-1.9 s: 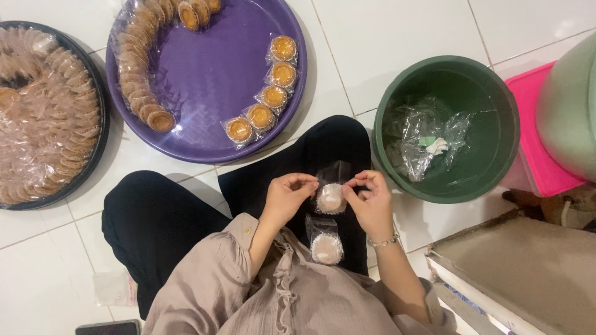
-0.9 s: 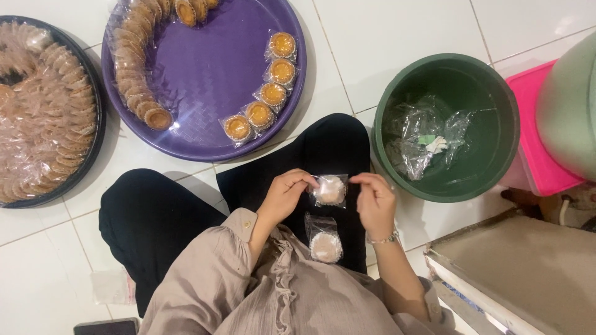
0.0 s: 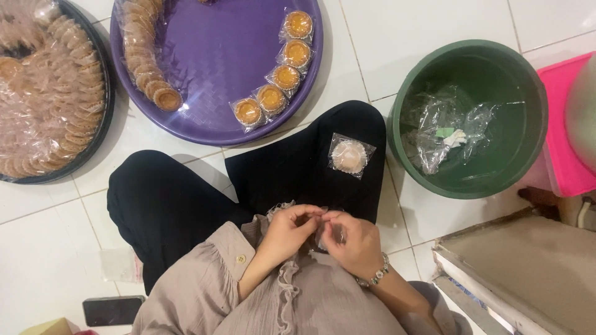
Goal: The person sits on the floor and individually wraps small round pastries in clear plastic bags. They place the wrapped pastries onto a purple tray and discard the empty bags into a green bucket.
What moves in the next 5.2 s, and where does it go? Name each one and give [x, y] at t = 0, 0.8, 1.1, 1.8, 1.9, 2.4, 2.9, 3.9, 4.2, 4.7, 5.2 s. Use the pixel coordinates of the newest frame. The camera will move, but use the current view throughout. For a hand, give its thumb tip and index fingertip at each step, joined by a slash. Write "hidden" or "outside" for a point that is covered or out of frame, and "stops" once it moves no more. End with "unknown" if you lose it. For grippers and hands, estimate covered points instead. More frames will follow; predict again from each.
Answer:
round pastry in clear bag: [328, 234] [337, 210] [337, 205] [341, 206] [340, 205] [337, 203] [353, 158] [353, 158] [353, 158] [353, 158] hidden
round pastry in clear bag: hidden [336, 237] [336, 237] [336, 237] [336, 237] [336, 237] [337, 231] [338, 226] [338, 223] [340, 220] [356, 157]
left hand: [319, 218]/[326, 212] [318, 197]/[319, 183] [319, 193]/[320, 181] [322, 193]/[325, 187] [322, 190]/[327, 186] [322, 195]/[321, 176] [322, 215]/[324, 210] [322, 213]/[323, 201] [322, 213]/[325, 206] [318, 215]/[326, 213] [355, 162]/[335, 143]
right hand: [327, 226]/[331, 218] [372, 205]/[385, 194] [354, 195]/[369, 183] [364, 194]/[376, 182] [363, 195]/[367, 187] [353, 201]/[354, 198] [364, 189]/[371, 186] [387, 211]/[400, 203] [357, 215]/[368, 209] [371, 219]/[362, 214] [378, 155]/[379, 150]

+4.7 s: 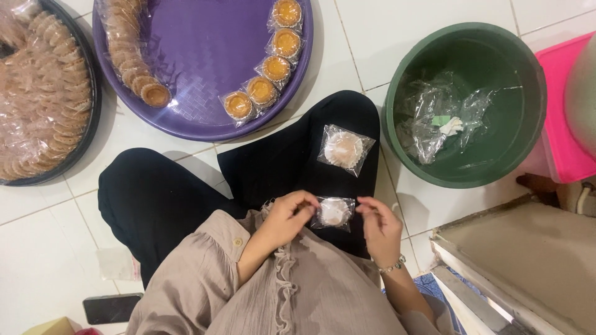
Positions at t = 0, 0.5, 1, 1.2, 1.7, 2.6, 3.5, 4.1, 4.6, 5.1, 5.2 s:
round pastry in clear bag: hidden hidden [296, 142] [273, 150] [211, 99] [213, 113] stops
round pastry in clear bag: [334, 212] [347, 148] hidden hidden hidden hidden hidden hidden hidden hidden hidden
round pastry in clear bag: hidden hidden outside outside outside outside [289, 154] [328, 207] [341, 203] [334, 201] [334, 199]
round pastry in clear bag: hidden hidden outside outside outside outside [279, 112] [347, 225] [330, 240] stops
left hand: [311, 207]/[319, 206] [346, 152]/[325, 133] [295, 149]/[287, 130] [266, 153]/[261, 135] [131, 104]/[127, 100] [137, 95]/[139, 90] [302, 172]/[288, 148] [345, 227]/[329, 195] [331, 194]/[333, 184] [325, 174]/[331, 164] [326, 175]/[332, 165]
right hand: [365, 210]/[356, 206] [370, 145]/[371, 139] [307, 169]/[299, 159] [269, 160]/[288, 125] [210, 104]/[204, 88] outside [326, 136]/[319, 119] [348, 240]/[356, 210] [336, 243]/[336, 227] [334, 169]/[337, 160] [335, 167]/[336, 162]

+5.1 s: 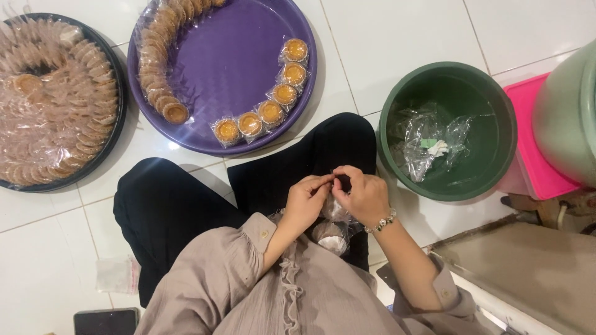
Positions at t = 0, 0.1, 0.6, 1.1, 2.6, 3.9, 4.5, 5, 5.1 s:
round pastry in clear bag: [336, 208] [336, 206] [341, 199] [342, 196] [340, 161] [340, 161] hidden hidden hidden
round pastry in clear bag: [332, 243] [332, 243] [332, 243] [332, 243] [331, 221] [337, 205] [341, 161] stops
left hand: [328, 183]/[334, 175] [329, 184]/[335, 176] [325, 192]/[323, 180] [329, 188]/[328, 181] [323, 224]/[329, 220] [316, 194]/[327, 197] [323, 210]/[325, 203] [330, 210]/[337, 205] [331, 208]/[336, 202]
right hand: [336, 179]/[340, 170] [337, 177]/[338, 172] [374, 192]/[384, 179] [355, 183]/[368, 172] [324, 227]/[330, 227] [360, 202]/[352, 202] [358, 159]/[363, 153] [338, 207]/[341, 203] [340, 208]/[341, 208]

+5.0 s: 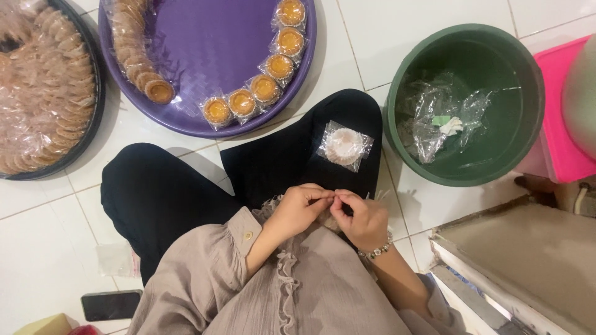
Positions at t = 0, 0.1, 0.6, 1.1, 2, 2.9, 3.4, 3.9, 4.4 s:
round pastry in clear bag: hidden hidden hidden hidden hidden [265, 145] [186, 97] [189, 99] [199, 108]
round pastry in clear bag: [331, 217] [329, 216] [332, 214] [330, 210] [343, 155] hidden hidden hidden hidden
left hand: [330, 200]/[337, 195] [331, 198]/[337, 192] [327, 194]/[334, 189] [317, 197]/[320, 189] [329, 148]/[322, 133] [254, 139]/[246, 131] [144, 103]/[141, 100] [195, 101]/[181, 83] [202, 113]/[196, 91]
right hand: [339, 196]/[342, 194] [340, 197]/[342, 199] [353, 186]/[359, 187] [353, 204]/[370, 191] [359, 152]/[363, 147] [259, 158]/[268, 119] [186, 103]/[186, 92] [207, 119]/[202, 91] [220, 122]/[217, 99]

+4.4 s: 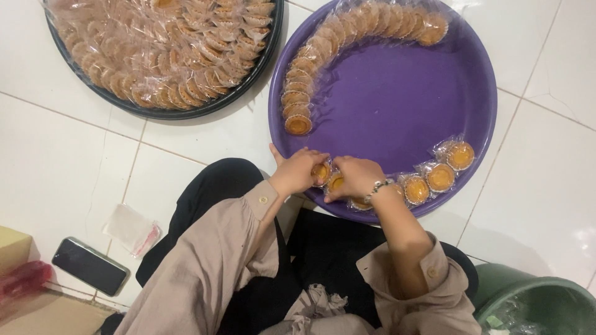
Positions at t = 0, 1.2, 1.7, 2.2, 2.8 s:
small stack of bagged pastries: [298, 123] [298, 125] [363, 217] [383, 305] outside
left hand: [321, 181]/[328, 155] [283, 131]/[272, 110] [377, 231]/[377, 201] [392, 326]/[399, 298] outside
right hand: [328, 198]/[335, 168] [305, 105]/[302, 89] [385, 215]/[382, 211] outside/[523, 331] outside

